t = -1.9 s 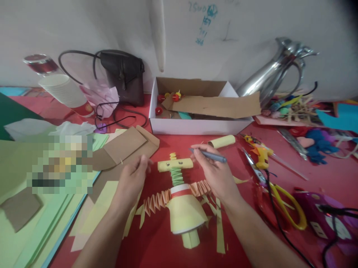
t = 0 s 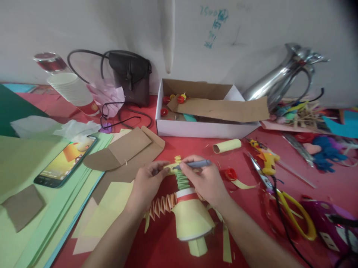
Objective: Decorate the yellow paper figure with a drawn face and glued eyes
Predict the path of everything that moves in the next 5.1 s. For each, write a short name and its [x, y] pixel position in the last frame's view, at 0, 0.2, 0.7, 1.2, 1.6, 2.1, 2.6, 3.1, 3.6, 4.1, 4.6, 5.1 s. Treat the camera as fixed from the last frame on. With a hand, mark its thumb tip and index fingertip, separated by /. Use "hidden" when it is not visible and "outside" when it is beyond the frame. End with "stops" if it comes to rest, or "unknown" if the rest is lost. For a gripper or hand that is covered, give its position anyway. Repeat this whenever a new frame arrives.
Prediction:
blue-gray pen: [193, 165] [192, 165] [191, 166] [191, 166] [191, 166] [192, 165] [192, 166] [192, 165] [207, 160] stops
right hand: [181, 164]/[181, 166] [180, 165]/[179, 168] [179, 166]/[179, 167] [179, 166]/[179, 167] [180, 166]/[178, 168] [181, 165]/[180, 166] [181, 166]/[179, 167] [181, 165]/[179, 167] [193, 159]/[195, 163] [192, 162]/[192, 167] stops

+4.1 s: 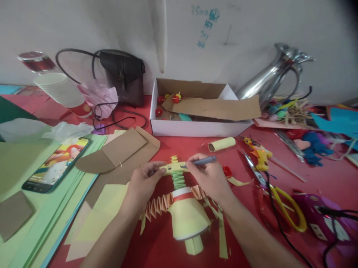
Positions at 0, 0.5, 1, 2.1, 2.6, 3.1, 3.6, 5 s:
blue-gray pen: [200, 162] [200, 161] [200, 161] [200, 162] [199, 162] [201, 161] [204, 159] [212, 157]
left hand: [168, 168]/[166, 164] [167, 168]/[166, 164] [167, 168]/[165, 164] [166, 168]/[166, 164] [166, 168]/[166, 164] [167, 169]/[166, 165] [169, 168]/[166, 164] [162, 162]/[158, 160]
right hand: [187, 162]/[188, 167] [188, 162]/[188, 166] [188, 162]/[188, 167] [187, 162]/[187, 168] [187, 162]/[187, 166] [187, 162]/[188, 167] [190, 159]/[191, 164] [199, 152]/[195, 153]

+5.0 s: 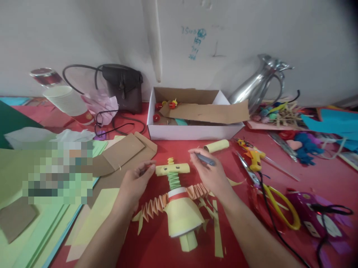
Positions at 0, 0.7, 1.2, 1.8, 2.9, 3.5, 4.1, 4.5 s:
blue-gray pen: [205, 159] [196, 164] [198, 163] [196, 165] [201, 164] [197, 160] hidden hidden
left hand: [158, 165]/[156, 163] [155, 166]/[156, 165] [160, 168]/[157, 166] [160, 168]/[157, 167] [152, 163]/[149, 160] [156, 207]/[152, 205] [193, 222]/[178, 238] unknown
right hand: [192, 154]/[189, 155] [189, 163]/[185, 157] [191, 167]/[186, 156] [189, 169]/[184, 160] [203, 166]/[192, 158] [199, 164]/[194, 156] [193, 174]/[188, 162] [192, 176]/[187, 172]

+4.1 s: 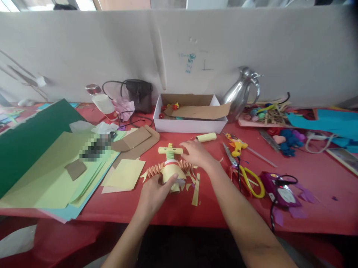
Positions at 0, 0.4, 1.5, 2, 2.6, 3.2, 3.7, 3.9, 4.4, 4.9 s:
yellow paper figure: [172, 168] [172, 170] [172, 125] stops
long yellow paper strip: [196, 190] [196, 190] [196, 190] [196, 190] [196, 190] [196, 190] [197, 191] [207, 183] [198, 185] [198, 185]
right hand: [182, 153]/[180, 146] [182, 155]/[179, 153] [179, 119]/[175, 110] [179, 120]/[174, 108] [189, 114]/[193, 99] [200, 147]/[198, 141] [194, 196]/[193, 177] [203, 183]/[203, 172] [201, 168]/[198, 169] [228, 183]/[224, 179]

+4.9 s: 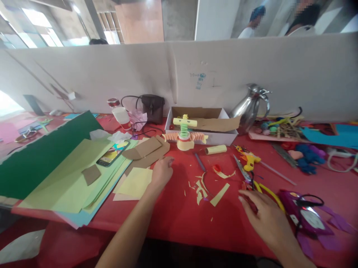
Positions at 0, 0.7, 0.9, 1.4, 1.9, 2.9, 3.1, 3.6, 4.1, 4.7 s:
blue-gray pen: [200, 162] [197, 159] [196, 158] [199, 157] [214, 156] [206, 164] [207, 170] [206, 180] stops
brown cardboard piece with rounded end: [143, 149] [141, 149] [142, 149] [147, 168] [173, 175] stops
left hand: [169, 165]/[174, 161] [130, 156]/[123, 155] [133, 155]/[128, 152] [131, 172]/[133, 167] [171, 184]/[173, 176] [178, 182]/[182, 166] [178, 181]/[183, 167] [178, 182]/[185, 170] stops
right hand: [243, 198]/[238, 193] [200, 166]/[198, 159] [201, 166]/[197, 159] [204, 164]/[199, 161] [215, 152]/[218, 154] [203, 162]/[202, 160] [197, 167]/[198, 167] [194, 177]/[195, 179] stops

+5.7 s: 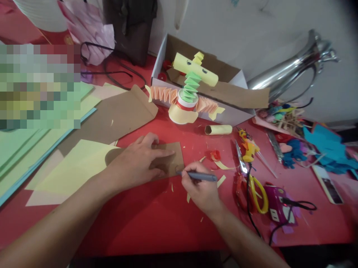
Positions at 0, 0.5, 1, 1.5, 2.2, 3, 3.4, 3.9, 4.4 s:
blue-gray pen: [197, 176] [201, 173] [204, 173] [194, 185] [186, 181] [193, 181] [187, 182] [204, 179] [203, 176]
left hand: [163, 172]/[172, 153] [161, 171]/[172, 153] [161, 170]/[172, 152] [159, 162]/[172, 153] stops
right hand: [183, 173]/[185, 177] [187, 168]/[189, 172] [189, 168]/[189, 169] [177, 181]/[179, 181] [172, 177]/[173, 176] [177, 176]/[178, 177] [173, 177]/[173, 176] [190, 174]/[190, 176] [189, 171]/[189, 173]

